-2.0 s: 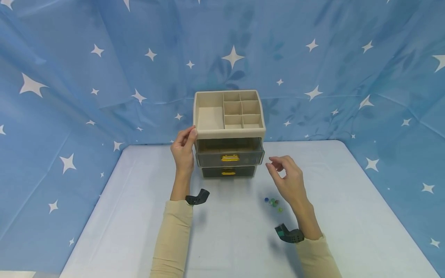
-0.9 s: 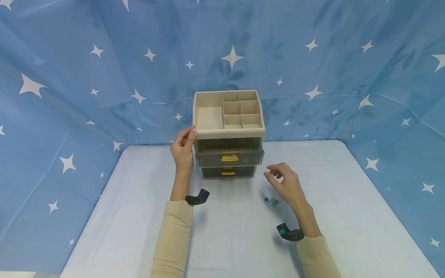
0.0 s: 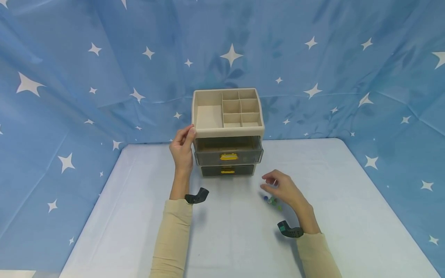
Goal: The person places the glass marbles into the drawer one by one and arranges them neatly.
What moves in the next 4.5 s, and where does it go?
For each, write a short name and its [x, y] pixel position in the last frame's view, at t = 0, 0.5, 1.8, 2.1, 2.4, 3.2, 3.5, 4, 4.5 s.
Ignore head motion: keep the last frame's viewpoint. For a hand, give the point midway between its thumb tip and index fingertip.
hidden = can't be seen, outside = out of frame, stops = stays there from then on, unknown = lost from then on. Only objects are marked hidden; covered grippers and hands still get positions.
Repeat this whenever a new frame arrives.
blue glass marble: [266, 198] [266, 198] [266, 193] [266, 192] [267, 190] [267, 183] [267, 180] [268, 176] [269, 172]
right hand: [266, 184] [267, 191] [271, 192] [271, 192] [271, 191] [271, 185] [271, 182] [271, 178] [273, 173]

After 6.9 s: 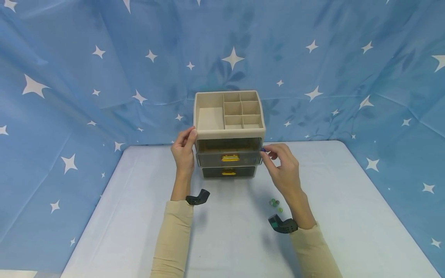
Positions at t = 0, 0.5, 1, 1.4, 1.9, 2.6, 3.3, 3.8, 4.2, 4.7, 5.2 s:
right hand: [267, 151] [264, 151] [265, 151] [266, 152] [268, 155] [273, 161] [273, 167] [271, 173] [271, 177] [273, 182] [275, 189]

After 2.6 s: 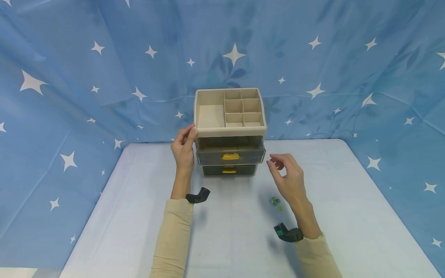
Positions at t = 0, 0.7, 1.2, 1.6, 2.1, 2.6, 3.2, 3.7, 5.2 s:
right hand: [274, 160] [274, 166] [272, 171] [272, 175] [273, 180] [275, 187] [276, 195] [277, 198] [278, 190]

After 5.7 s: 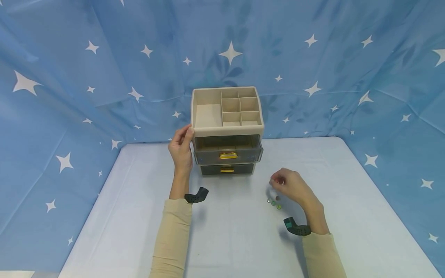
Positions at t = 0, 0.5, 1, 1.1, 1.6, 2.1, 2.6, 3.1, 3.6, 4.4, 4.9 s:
clear green glass marble: [270, 182] [271, 174] [271, 167] [270, 166] [268, 156] [259, 147] hidden hidden hidden hidden hidden
right hand: [276, 183] [276, 176] [276, 169] [276, 168] [274, 158] [264, 148] [262, 147] [263, 148] [267, 152] [273, 164] [273, 170]

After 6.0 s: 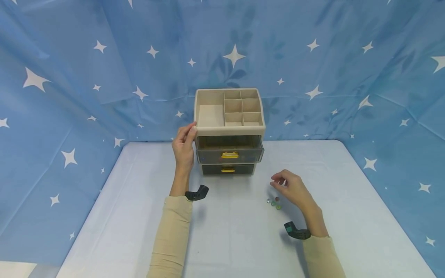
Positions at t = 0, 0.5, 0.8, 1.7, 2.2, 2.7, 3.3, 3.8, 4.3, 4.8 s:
dark red glass marble: [277, 198] [277, 198] [277, 198] [276, 199] [275, 196] [275, 189] [274, 183] [274, 178] [273, 173] [269, 165]
right hand: [276, 182] [279, 189] [280, 195] [280, 200] [279, 198] [279, 191] [278, 185] [279, 181] [277, 175] [274, 167]

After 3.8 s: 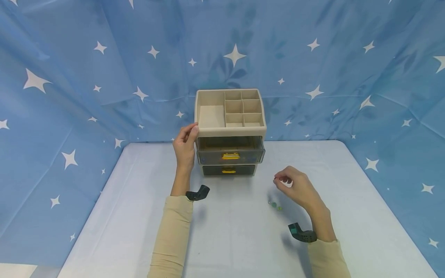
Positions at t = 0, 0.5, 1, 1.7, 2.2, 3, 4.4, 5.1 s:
dark red glass marble: [275, 179] [274, 174] [270, 166] [263, 150] hidden hidden hidden hidden
right hand: [280, 182] [278, 176] [276, 168] [267, 151] [264, 149] [264, 150] [273, 162] [275, 168]

